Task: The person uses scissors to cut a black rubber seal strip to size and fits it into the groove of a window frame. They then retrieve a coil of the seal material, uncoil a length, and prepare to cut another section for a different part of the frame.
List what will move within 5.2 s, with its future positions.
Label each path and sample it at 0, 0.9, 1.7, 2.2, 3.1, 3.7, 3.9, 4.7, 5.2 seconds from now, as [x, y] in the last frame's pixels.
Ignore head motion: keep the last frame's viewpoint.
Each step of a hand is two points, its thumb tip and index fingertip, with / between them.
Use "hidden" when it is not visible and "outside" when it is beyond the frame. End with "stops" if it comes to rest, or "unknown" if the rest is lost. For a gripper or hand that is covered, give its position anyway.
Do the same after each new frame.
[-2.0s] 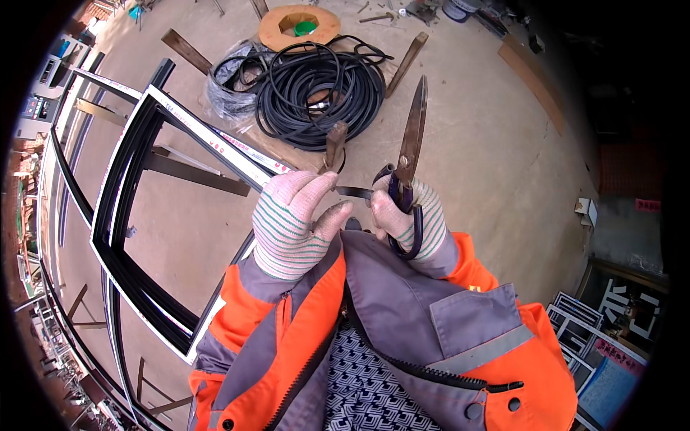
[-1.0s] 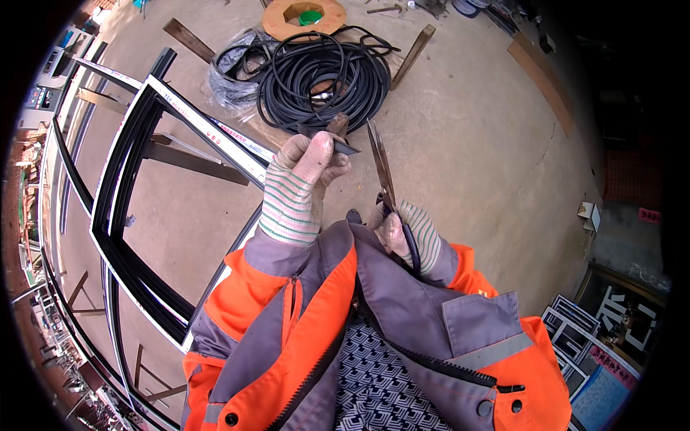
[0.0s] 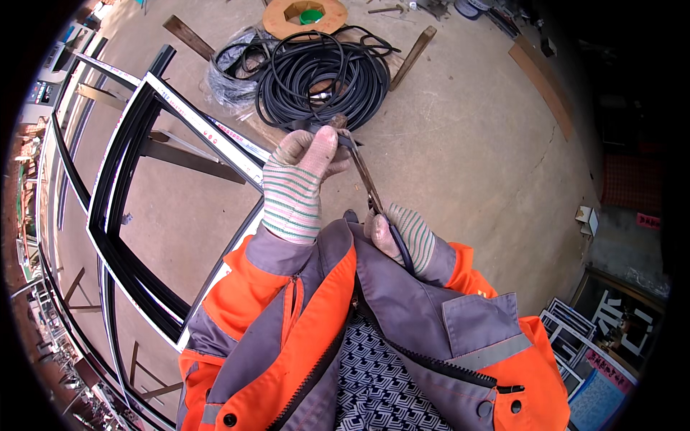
large scissors with dark handles: [375, 200] [377, 201] [378, 202] [382, 201] [399, 166] [396, 155] [349, 169] [320, 145] [264, 160]
black rubber seal strip: [343, 140] hidden [343, 143] [339, 143] [365, 179] [358, 178] [320, 184] [226, 155] [207, 145]
right hand: [368, 224]/[372, 224] [369, 220]/[374, 234] [371, 219]/[379, 233] [374, 221]/[383, 232] [380, 191]/[387, 191] [370, 181]/[367, 177] [336, 198]/[335, 198] [315, 163]/[326, 166] [257, 176]/[269, 180]

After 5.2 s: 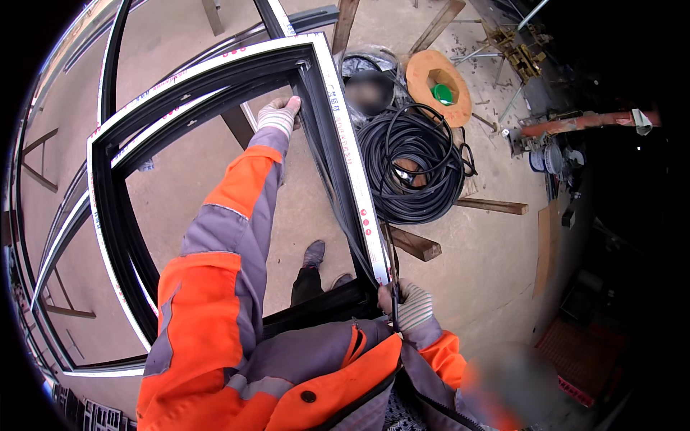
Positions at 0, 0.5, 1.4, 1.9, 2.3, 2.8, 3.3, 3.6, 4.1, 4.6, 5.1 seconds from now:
large scissors with dark handles: [394, 278] [385, 269] [388, 265] [387, 262] [386, 258] [386, 257] [386, 253] stops
black rubber seal strip: [332, 199] [332, 190] [334, 186] [333, 181] [329, 179] [328, 176] [327, 176] [326, 174] stops
left hand: [298, 98]/[297, 103] [307, 83]/[303, 88] [306, 84]/[297, 91] [308, 79]/[303, 87] [306, 75]/[300, 86] [308, 70]/[299, 84] [309, 81]/[300, 89] [309, 78]/[300, 88] [308, 69]/[300, 82] [309, 63]/[304, 78] [305, 62]/[301, 77]
right hand: [382, 291]/[385, 296] [374, 280]/[378, 284] [375, 272]/[378, 278] [375, 269]/[379, 276] [374, 263]/[378, 270] [374, 261]/[377, 265] [374, 257]/[379, 265] stops

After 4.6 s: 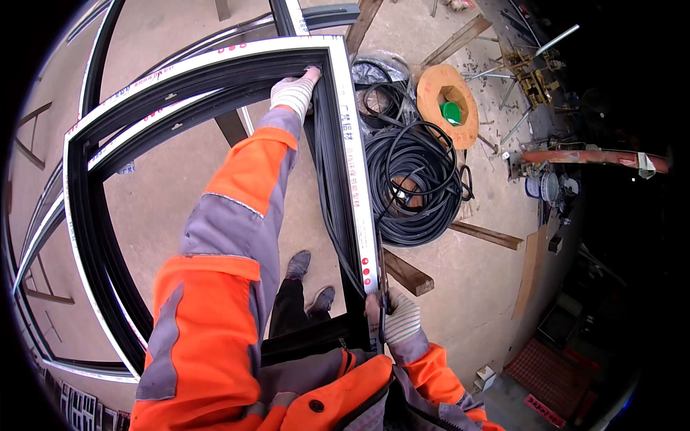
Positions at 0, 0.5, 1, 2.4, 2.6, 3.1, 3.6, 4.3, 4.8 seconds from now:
large scissors with dark handles: [384, 293] [383, 293] [383, 287] [383, 288] [384, 290] [385, 297] [399, 349] [384, 337] [382, 337]
black rubber seal strip: [325, 203] [324, 200] [324, 200] [326, 207] [327, 210] [339, 216] [347, 237] stops
left hand: [319, 68]/[311, 84] [315, 67]/[308, 82] [316, 67]/[310, 85] [318, 94]/[308, 102] [318, 95]/[304, 103] [318, 104]/[308, 111] [319, 100]/[308, 107] [319, 112]/[310, 120] [322, 124]/[312, 129]
right hand: [370, 298]/[371, 301] [370, 296]/[372, 302] [370, 296]/[371, 300] [369, 292]/[372, 300] [369, 294]/[373, 301] [371, 303]/[372, 308] [384, 361]/[383, 365] [372, 348]/[372, 352] [369, 349]/[370, 353]

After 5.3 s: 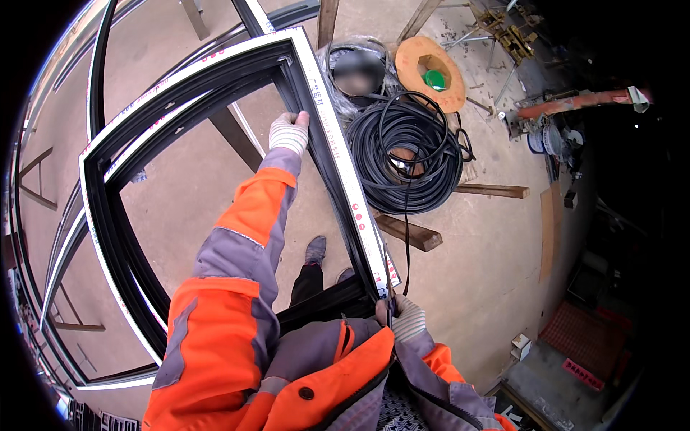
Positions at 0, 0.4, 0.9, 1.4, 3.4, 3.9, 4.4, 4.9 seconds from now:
large scissors with dark handles: [389, 291] [387, 287] [386, 288] [384, 289] [383, 288] [397, 314] [394, 313] [390, 313]
black rubber seal strip: [342, 203] [343, 205] [344, 208] [343, 209] [350, 236] [357, 251] stops
left hand: [304, 114]/[300, 122] [307, 120]/[303, 127] [310, 129]/[306, 136] [312, 139]/[309, 146] [319, 167]/[319, 173] [317, 163]/[317, 168] [324, 169]/[324, 176] [324, 176]/[320, 181]
right hand: [379, 304]/[384, 308] [377, 301]/[382, 307] [375, 304]/[382, 308] [374, 305]/[380, 308] [373, 306]/[378, 306] [388, 330]/[390, 329] [382, 324]/[382, 327] [378, 321]/[380, 323]

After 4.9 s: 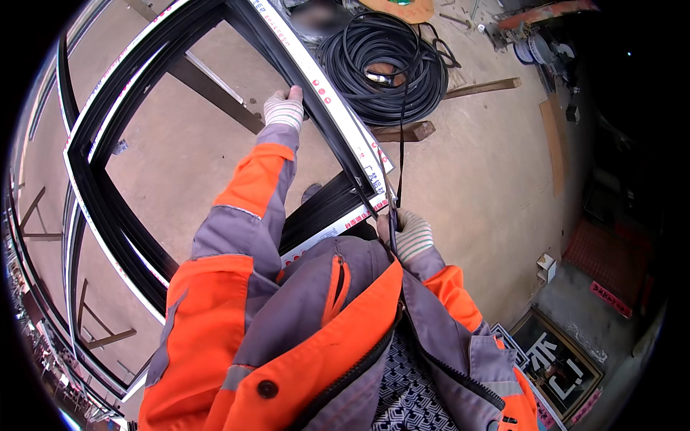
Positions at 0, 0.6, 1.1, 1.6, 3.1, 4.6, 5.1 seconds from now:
large scissors with dark handles: [391, 210] [387, 205] [387, 206] [384, 206] [384, 205] [386, 191] [381, 190]
black rubber seal strip: [342, 149] [341, 155] [343, 157] [343, 163] [349, 170] [334, 143] [331, 135]
left hand: [294, 88]/[293, 98] [303, 96]/[304, 105] [307, 103]/[309, 110] [312, 110]/[313, 118] [335, 140]/[332, 146] [356, 177]/[349, 180] [321, 118]/[316, 125]
right hand: [380, 220]/[384, 225] [379, 217]/[380, 222] [377, 217]/[377, 223] [374, 221]/[378, 222] [372, 215]/[376, 222] [375, 208]/[382, 212] [372, 207]/[381, 215]

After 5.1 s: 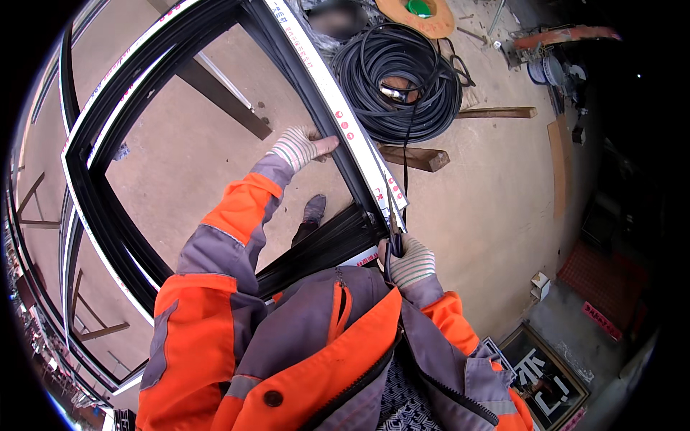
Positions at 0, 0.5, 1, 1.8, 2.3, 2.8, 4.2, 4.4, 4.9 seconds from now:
large scissors with dark handles: [394, 224] [396, 223] [397, 223] [395, 228] [392, 217] [396, 215] [402, 208] [402, 205] [390, 184]
black rubber seal strip: [345, 159] [349, 170] [340, 154] [329, 135] [341, 162] [348, 171] stops
left hand: [337, 142]/[330, 147] [366, 210]/[360, 214] [361, 191]/[362, 195] [271, 29]/[270, 44] [312, 130]/[305, 134] [362, 218]/[368, 210] [361, 217]/[368, 211] [361, 218]/[369, 211] [363, 211]/[363, 203]
right hand: [383, 242]/[390, 248] [387, 241]/[394, 247] [386, 243]/[393, 248] [386, 243]/[392, 249] [382, 240]/[391, 243] [385, 234]/[394, 237] [391, 228]/[398, 227] [391, 228]/[398, 229] [387, 203]/[400, 198]

